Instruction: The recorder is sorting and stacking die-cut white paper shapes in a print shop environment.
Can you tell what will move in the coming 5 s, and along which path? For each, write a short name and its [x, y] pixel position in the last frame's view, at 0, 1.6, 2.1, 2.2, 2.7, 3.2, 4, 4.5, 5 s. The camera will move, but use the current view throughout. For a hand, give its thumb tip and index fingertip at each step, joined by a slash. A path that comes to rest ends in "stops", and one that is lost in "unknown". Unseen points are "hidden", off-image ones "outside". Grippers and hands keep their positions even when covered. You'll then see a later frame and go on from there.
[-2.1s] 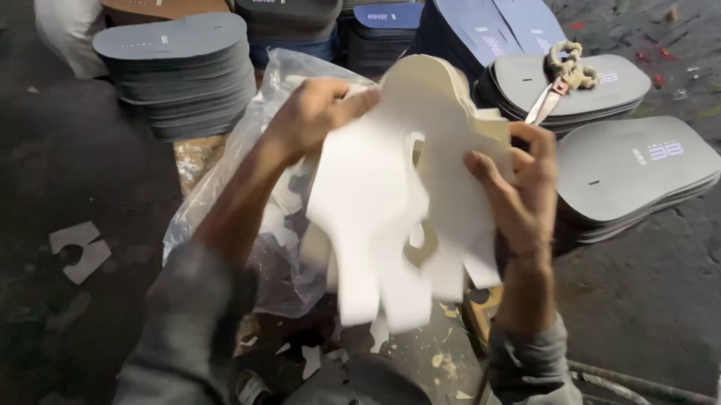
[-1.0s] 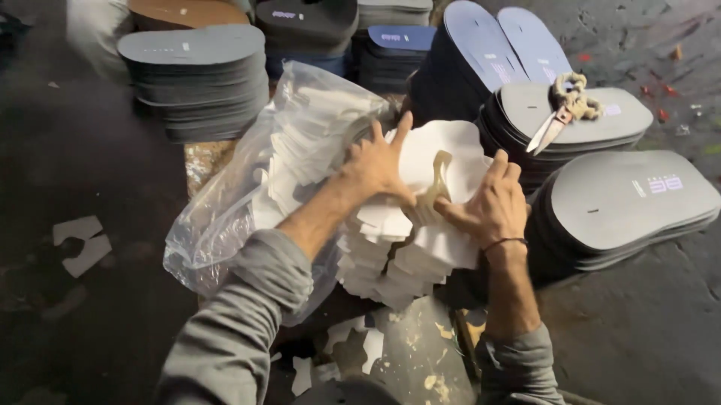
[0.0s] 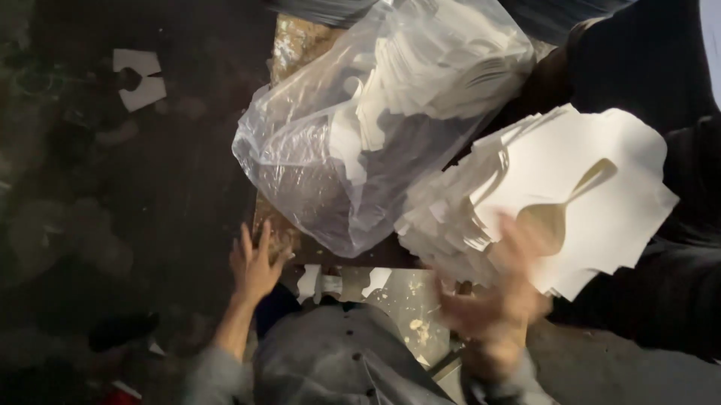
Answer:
clear plastic bag of white shapes: [377, 118] [343, 122] [374, 156] [372, 152] [400, 115] [407, 88] [409, 75] [419, 116] [419, 116]
bunch of white die-cut shapes: hidden hidden hidden hidden hidden hidden [341, 129] [326, 134] [305, 162]
left hand: [290, 257]/[267, 225] [296, 189]/[284, 166] unknown
right hand: [442, 274]/[500, 285] [282, 211]/[278, 203] [456, 78]/[467, 87] [459, 76]/[464, 85] outside [527, 5]/[521, 13] [359, 107]/[382, 94] [334, 136]/[356, 132] [309, 204]/[321, 170]

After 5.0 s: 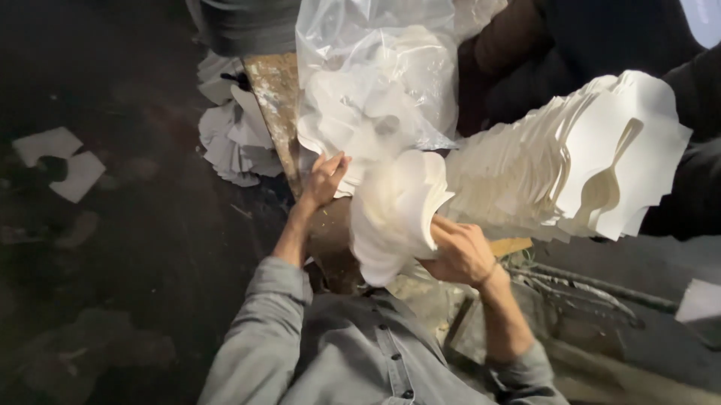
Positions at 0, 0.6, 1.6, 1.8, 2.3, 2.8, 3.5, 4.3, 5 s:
bunch of white die-cut shapes: [397, 216] [359, 232] [380, 214] [392, 223] [369, 234] [366, 221] [371, 218] [399, 249] [390, 251]
left hand: [346, 162]/[348, 158] [295, 230]/[348, 215] [368, 232]/[346, 214] [372, 262]/[347, 232] [363, 277]/[353, 266] [366, 271]/[349, 265] [370, 259]/[351, 248] [356, 309]/[337, 302] [341, 396]/[333, 357]
right hand: [420, 252]/[418, 220] [387, 195]/[365, 154] [389, 240]/[390, 219] [428, 240]/[422, 218] [402, 267]/[377, 229] [376, 220]/[392, 183] [389, 203]/[405, 168] [434, 255]/[426, 257] [386, 254]/[381, 251]

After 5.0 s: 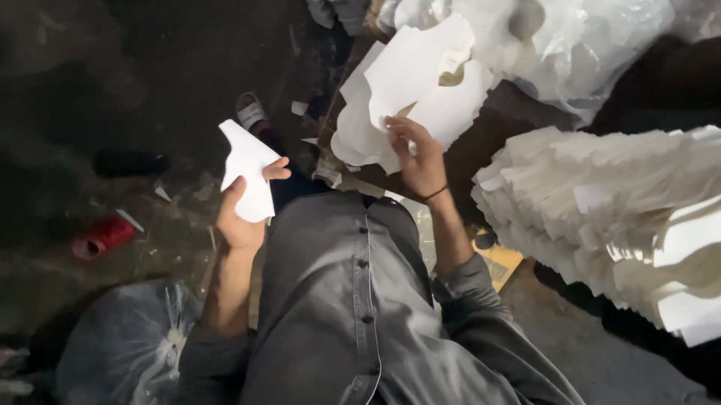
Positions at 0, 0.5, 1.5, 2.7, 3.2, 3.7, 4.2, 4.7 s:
small sorted stack of white shapes: [248, 171] [292, 164] [273, 162] [265, 150] [278, 158] [271, 154] [281, 130] [266, 163]
left hand: [237, 183]/[263, 156] [259, 176]/[272, 160] [261, 182]/[294, 164] [249, 162]/[258, 143] [275, 164]/[250, 119] [273, 156]/[248, 103] [274, 184]/[265, 169] [255, 182]/[240, 125]
right hand: [394, 141]/[395, 131] [346, 188]/[343, 169] [337, 197]/[337, 175] [363, 155]/[368, 136] [364, 175]/[361, 145] [430, 140]/[417, 121] [342, 185]/[337, 165] [418, 150]/[412, 132]

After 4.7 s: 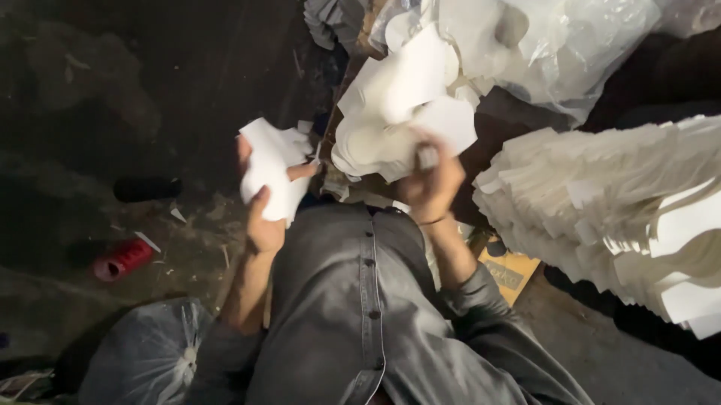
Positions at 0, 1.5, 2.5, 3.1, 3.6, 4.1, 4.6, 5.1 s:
small sorted stack of white shapes: [273, 171] [247, 167] [233, 185] [277, 160] [295, 168] [239, 179] [279, 171] [272, 181]
left hand: [263, 189]/[247, 136] [235, 195]/[227, 138] [193, 205]/[197, 147] [273, 193]/[277, 162] [282, 187]/[290, 118] [225, 195]/[220, 132] [263, 191]/[272, 152] [235, 183]/[252, 137]
right hand: [418, 151]/[411, 135] [358, 158]/[364, 135] [383, 165]/[370, 144] [331, 193]/[324, 169] [345, 178]/[343, 150] [388, 151]/[383, 134] [326, 241]/[305, 213] [367, 153]/[376, 138]

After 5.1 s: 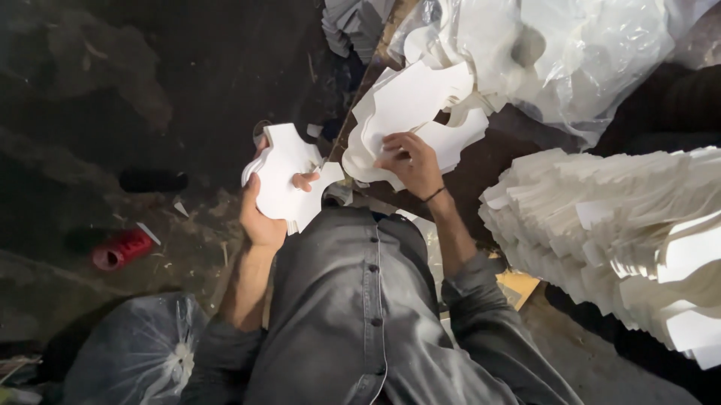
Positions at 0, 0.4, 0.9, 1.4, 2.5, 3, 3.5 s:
small sorted stack of white shapes: [285, 178] [294, 179] [302, 160] [273, 179] [292, 169] [276, 165] [287, 178]
left hand: [251, 175]/[270, 135] [271, 176]/[283, 136] [285, 190]/[297, 172] [261, 197]/[255, 147] [274, 180]/[284, 140] [254, 177]/[264, 139] [261, 185]/[269, 140]
right hand: [377, 163]/[386, 149] [376, 171]/[389, 149] [335, 219]/[323, 200] [380, 159]/[393, 139] [401, 168]/[412, 151] [451, 242]/[449, 235] [342, 175]/[360, 134]

